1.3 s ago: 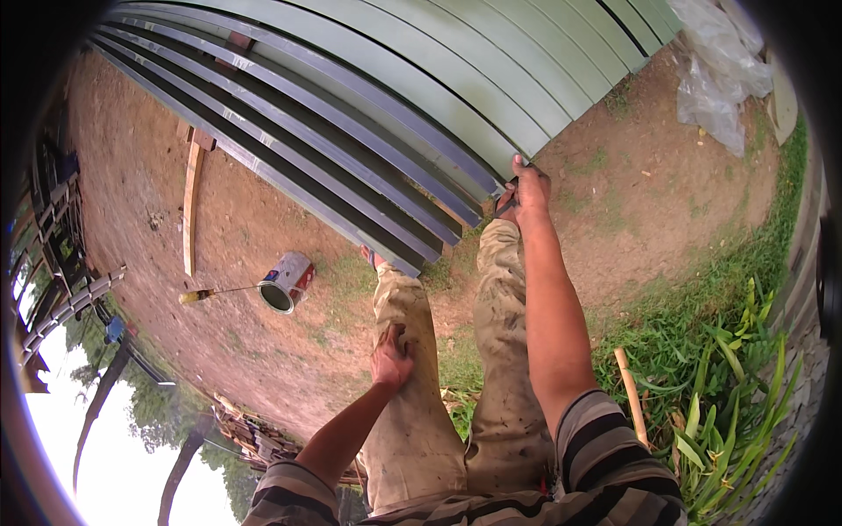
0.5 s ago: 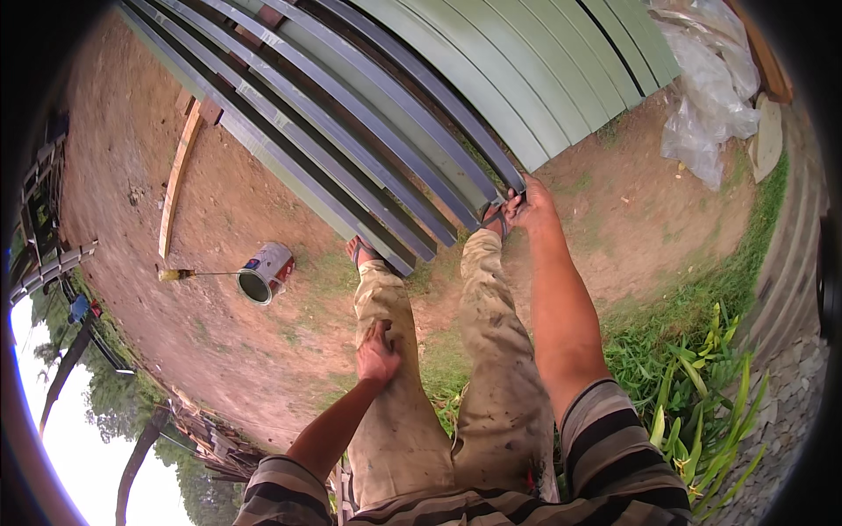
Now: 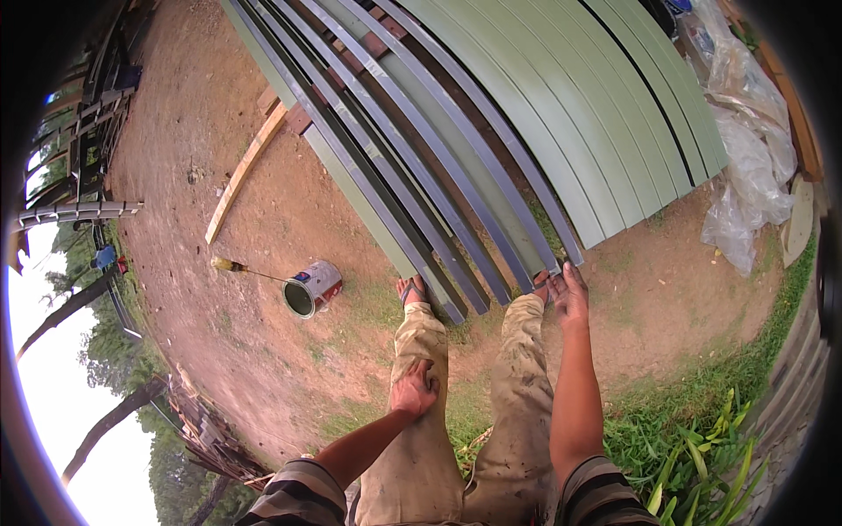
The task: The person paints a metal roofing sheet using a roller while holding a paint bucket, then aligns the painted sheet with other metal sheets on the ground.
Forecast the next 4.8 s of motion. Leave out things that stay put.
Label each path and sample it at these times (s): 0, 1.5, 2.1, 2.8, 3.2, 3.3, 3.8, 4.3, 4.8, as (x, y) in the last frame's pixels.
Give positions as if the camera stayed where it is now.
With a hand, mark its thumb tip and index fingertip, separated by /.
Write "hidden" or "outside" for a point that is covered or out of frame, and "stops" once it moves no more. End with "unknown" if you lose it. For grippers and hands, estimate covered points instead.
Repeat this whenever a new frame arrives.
long green and grey metal channel: (489, 112) (434, 56) (472, 109) stops
long green and grey metal channel: (516, 112) (516, 112) (516, 112) (500, 102) (492, 100) (492, 102) (517, 140) stops
long green and grey metal channel: (542, 108) (542, 108) (542, 108) (542, 108) (542, 108) (542, 108) (541, 107) (541, 101) (561, 120)
right hand: (569, 263)/(565, 259) (559, 262)/(575, 252) (584, 257)/(586, 258) (589, 234)/(583, 247) (590, 241)/(577, 251) (591, 246)/(577, 253) (615, 218)/(610, 224) (619, 225)/(601, 238) (635, 207)/(624, 214)

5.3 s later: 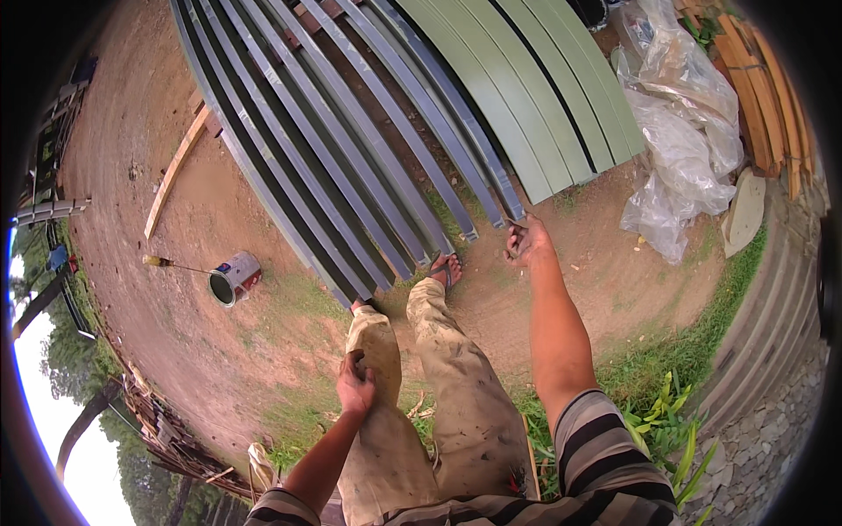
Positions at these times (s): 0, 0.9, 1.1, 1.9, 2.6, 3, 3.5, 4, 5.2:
long green and grey metal channel: (491, 89) (485, 103) (487, 108) (485, 99) stops
long green and grey metal channel: (545, 82) (545, 82) (545, 82) (545, 82) (545, 82) (545, 82) (535, 77) (530, 79) (521, 88)
left hand: (370, 369)/(362, 354) (494, 384)/(483, 368) (511, 381)/(501, 365) (548, 333)/(535, 315) (542, 331)/(529, 313) (543, 330)/(530, 312) stops
right hand: (523, 209)/(508, 225) (540, 181)/(528, 188) (537, 184)/(530, 187) (562, 197)/(550, 207) (560, 181)/(555, 192) (586, 200)/(571, 217) (582, 164)/(569, 174) (578, 164)/(565, 188) (568, 175)/(584, 164)

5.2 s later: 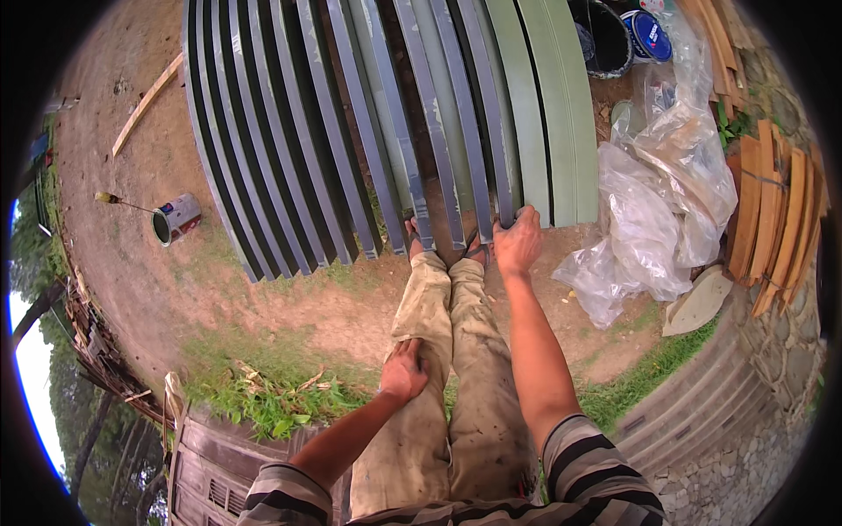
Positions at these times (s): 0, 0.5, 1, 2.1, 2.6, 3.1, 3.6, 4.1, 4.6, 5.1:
long green and grey metal channel: (493, 112) outside stops
long green and grey metal channel: (525, 109) (525, 110) (527, 113) (532, 80) outside outside outside outside outside outside
long green and grey metal channel: (558, 108) (558, 108) (558, 108) (558, 108) (558, 108) (558, 108) (558, 108) (558, 108) outside outside
left hand: (426, 362)/(418, 340) (424, 362)/(418, 339) (423, 361)/(416, 340) (425, 349)/(420, 328) (440, 334)/(432, 319) (465, 331)/(454, 315) (466, 329)/(455, 315) (465, 332)/(451, 319) stops
right hand: (500, 220)/(521, 215) (540, 223)/(536, 227) (550, 218)/(539, 215) (550, 234)/(552, 240) (519, 225)/(540, 217) (524, 221)/(544, 211) (517, 228)/(533, 220) (524, 226)/(543, 219) (561, 217)/(573, 222) (544, 216)/(549, 214)

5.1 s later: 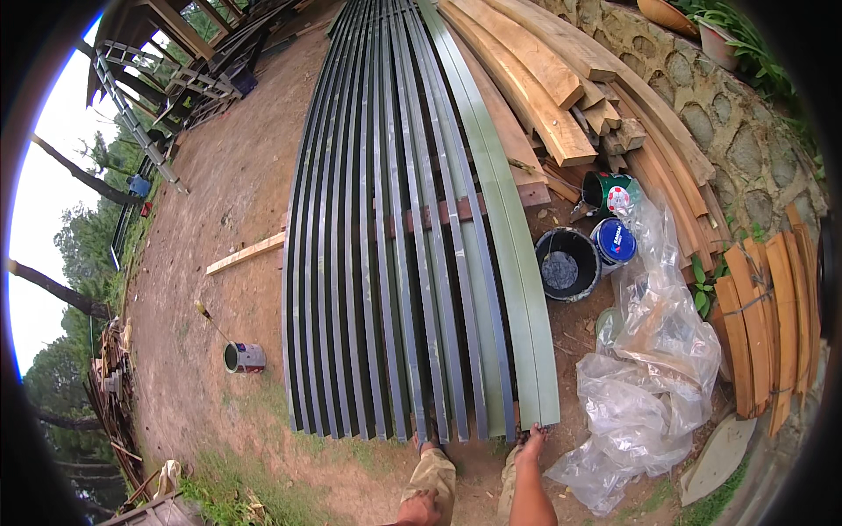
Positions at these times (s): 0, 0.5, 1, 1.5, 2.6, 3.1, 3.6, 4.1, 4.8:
long green and grey metal channel: (513, 200) (513, 200) (508, 198) (509, 198) (506, 200) (508, 206) (523, 241) (505, 133) (505, 133)
left hand: (443, 505)/(435, 496) (444, 509)/(436, 500) (444, 508)/(437, 498) (442, 507)/(438, 498) (444, 510)/(438, 500) (441, 506)/(435, 495) (448, 511)/(443, 503) outside outside
right hand: (531, 425)/(540, 423) (538, 432)/(529, 440) (538, 422)/(559, 407) (539, 418)/(556, 408) (536, 406)/(547, 385) (529, 404)/(544, 381) (541, 430)/(560, 402) (535, 523)/(538, 507) outside

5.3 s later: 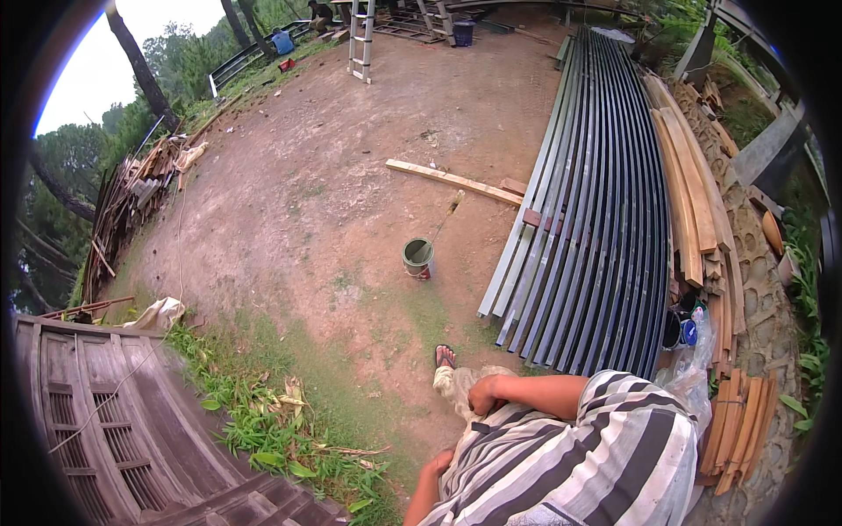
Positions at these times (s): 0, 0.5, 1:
left hand: (457, 448)/(462, 445) (323, 427)/(326, 426) (316, 381)/(319, 386)
right hand: (476, 411)/(475, 412) (431, 322)/(432, 318) (447, 209)/(442, 204)

